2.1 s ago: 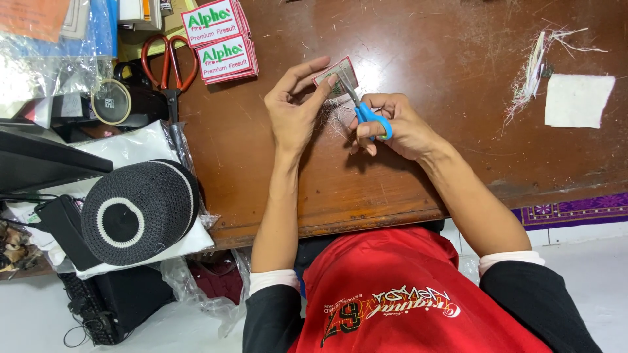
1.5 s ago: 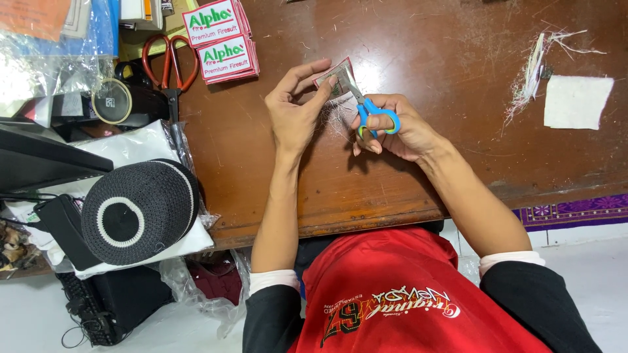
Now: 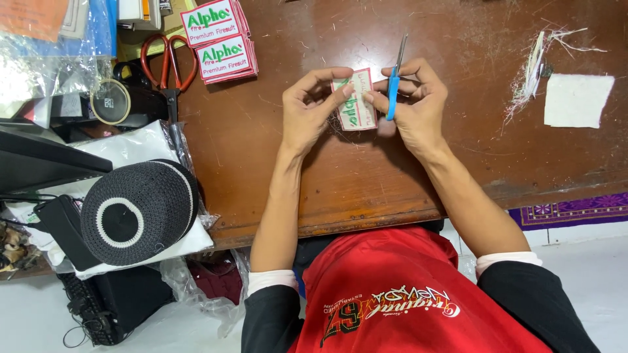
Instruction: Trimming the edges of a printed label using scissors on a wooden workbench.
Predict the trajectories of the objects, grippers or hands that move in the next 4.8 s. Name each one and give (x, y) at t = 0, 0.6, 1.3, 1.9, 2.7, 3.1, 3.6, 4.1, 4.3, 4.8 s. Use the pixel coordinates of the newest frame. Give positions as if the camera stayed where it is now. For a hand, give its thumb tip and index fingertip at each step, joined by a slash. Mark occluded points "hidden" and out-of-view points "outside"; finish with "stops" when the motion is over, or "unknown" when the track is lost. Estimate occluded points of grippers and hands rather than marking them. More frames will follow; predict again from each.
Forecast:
blue-handled scissors: (394, 80) (389, 87) (398, 99) (360, 111) (414, 73) (406, 68) (392, 77) (360, 109) stops
red-bordered Alpha label: (355, 99) (361, 94) (348, 84) (349, 86) (351, 92) (365, 89) (351, 102) (329, 97) stops
left hand: (351, 91)/(348, 74) (349, 86)/(354, 84) (325, 75)/(330, 74) (327, 77)/(333, 77) (328, 80)/(334, 81) (339, 95)/(335, 99) (352, 100)/(349, 78) (333, 87)/(327, 67) (335, 88)/(329, 69) (333, 85)/(330, 71)
right hand: (366, 97)/(391, 79) (372, 94)/(394, 76) (385, 124)/(390, 112) (348, 133)/(364, 130) (378, 85)/(410, 75) (375, 84)/(405, 73) (365, 93)/(389, 88) (352, 136)/(356, 130) (353, 131)/(351, 128) (360, 122)/(353, 127)

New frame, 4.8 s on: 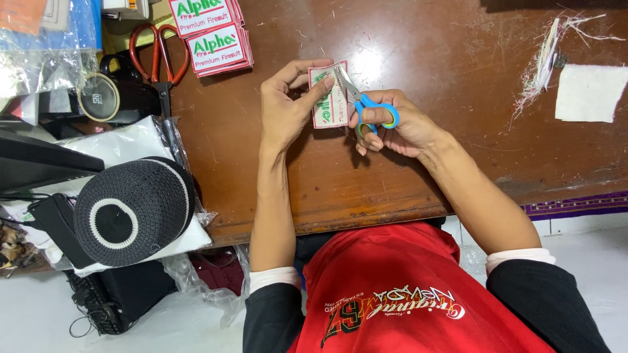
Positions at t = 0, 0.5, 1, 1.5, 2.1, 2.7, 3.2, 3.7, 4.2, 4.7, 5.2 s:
blue-handled scissors: (362, 102) (361, 103) (360, 100) (357, 100) (396, 70) (392, 72) (390, 74) (405, 67) (410, 65) (413, 74) (391, 94)
red-bordered Alpha label: (329, 94) (328, 94) (329, 92) (332, 88) (332, 93) (356, 92) (356, 94) (363, 82) (365, 78) (371, 71) (361, 76)
left hand: (332, 80)/(330, 64) (332, 77)/(325, 61) (332, 77)/(329, 63) (333, 71)/(326, 61) (337, 74)/(321, 58) (352, 80)/(352, 69) (353, 81)/(348, 77) (347, 78)/(346, 72) (346, 74)/(347, 71) (345, 78)/(343, 76) (357, 80)/(352, 75)
right hand: (361, 119)/(354, 124) (356, 126)/(353, 124) (358, 115)/(351, 122) (354, 115)/(344, 117) (362, 86)/(385, 83) (367, 82)/(393, 77) (366, 82)/(391, 76) (376, 77)/(405, 71) (379, 74)/(411, 69) (385, 74)/(416, 69) (373, 84)/(393, 79)

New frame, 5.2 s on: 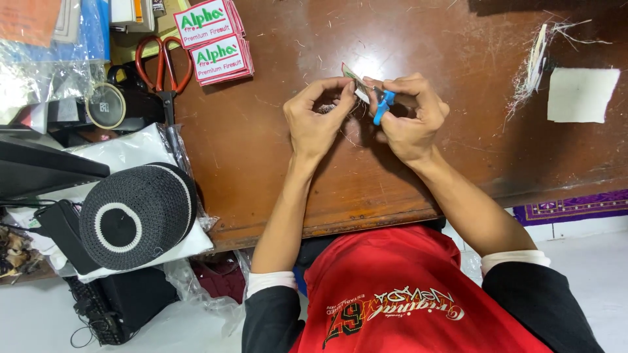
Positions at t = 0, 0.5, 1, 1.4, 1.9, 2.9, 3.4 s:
blue-handled scissors: (386, 100) (382, 103) (394, 89) (387, 109) (396, 77) (399, 79) (381, 114)
red-bordered Alpha label: (357, 83) (357, 84) (358, 90) (343, 94) (354, 93) (349, 90) (345, 91)
left hand: (353, 87)/(348, 82) (354, 89)/(353, 84) (351, 91)/(353, 83) (340, 86)/(341, 80) (350, 96)/(350, 97) (347, 89)/(348, 86) (344, 89)/(342, 85)
right hand: (368, 90)/(387, 86) (365, 93)/(386, 88) (372, 90)/(396, 79) (378, 144)/(384, 126) (368, 96)/(393, 77) (374, 104)/(391, 85) (373, 148)/(384, 129)

